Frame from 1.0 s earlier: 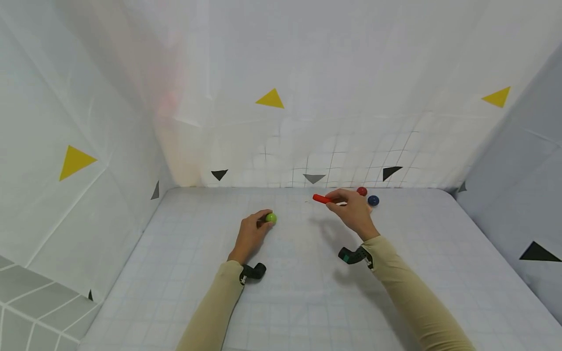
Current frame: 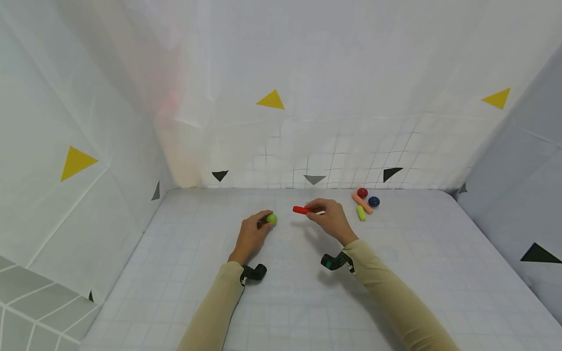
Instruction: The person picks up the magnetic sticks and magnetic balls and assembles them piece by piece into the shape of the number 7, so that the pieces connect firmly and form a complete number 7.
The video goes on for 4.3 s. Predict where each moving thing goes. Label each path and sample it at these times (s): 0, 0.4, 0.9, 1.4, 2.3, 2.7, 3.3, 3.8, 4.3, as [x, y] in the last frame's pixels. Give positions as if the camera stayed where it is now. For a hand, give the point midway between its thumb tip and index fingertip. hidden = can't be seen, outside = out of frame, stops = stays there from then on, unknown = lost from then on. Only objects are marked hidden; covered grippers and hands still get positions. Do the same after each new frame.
red magnetic stick: [301, 210] [293, 214] [288, 217] stops
right hand: [311, 211] [303, 215] [298, 219] [296, 220] [296, 220] [299, 218] [307, 216] [314, 212] [326, 206]

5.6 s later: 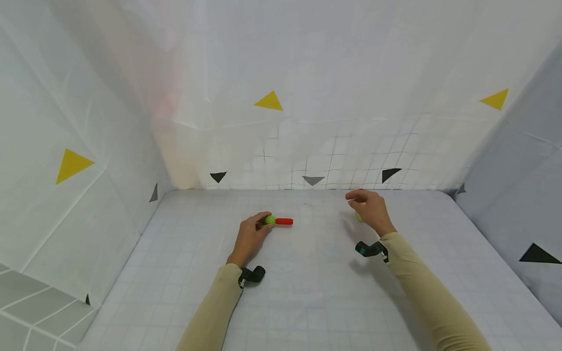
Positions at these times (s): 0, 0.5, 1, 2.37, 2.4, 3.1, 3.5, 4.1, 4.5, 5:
dark blue magnetic ball: hidden hidden [370, 203] [372, 202] [372, 202] [374, 203] [374, 200] [368, 199] [364, 199] [359, 200]
right hand: [354, 200] [365, 196] [373, 195] [379, 201] [379, 202] [379, 203] [378, 201] [373, 198] [368, 199] [363, 200]

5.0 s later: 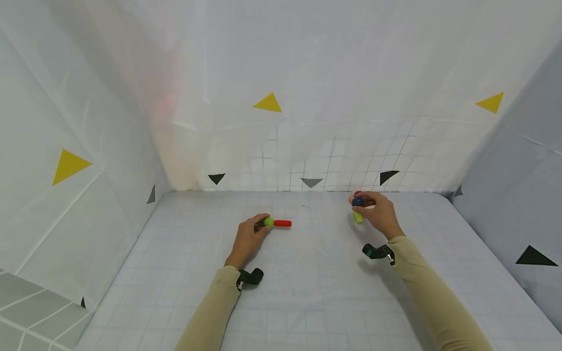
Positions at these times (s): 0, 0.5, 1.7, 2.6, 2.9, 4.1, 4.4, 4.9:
dark blue magnetic ball: [357, 202] [353, 203] [336, 210] [325, 214] [320, 216] [305, 222] [302, 223] [299, 223]
right hand: [361, 202] [357, 203] [339, 211] [329, 215] [323, 217] [310, 223] [307, 224] [304, 225]

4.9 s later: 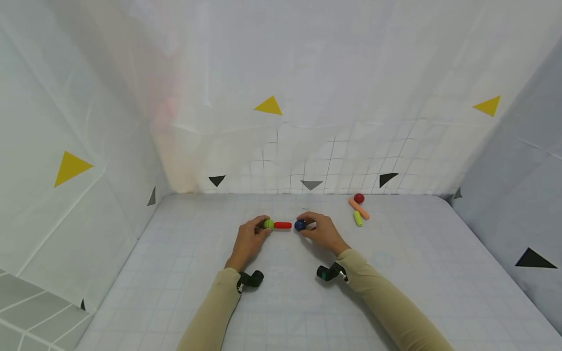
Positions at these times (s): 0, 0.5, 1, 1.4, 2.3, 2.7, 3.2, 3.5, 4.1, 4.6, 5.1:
right hand: [304, 226] [302, 226] [303, 225] [304, 225] [314, 219] [324, 217] [336, 213] [344, 208] [357, 201] [358, 202] [359, 205]

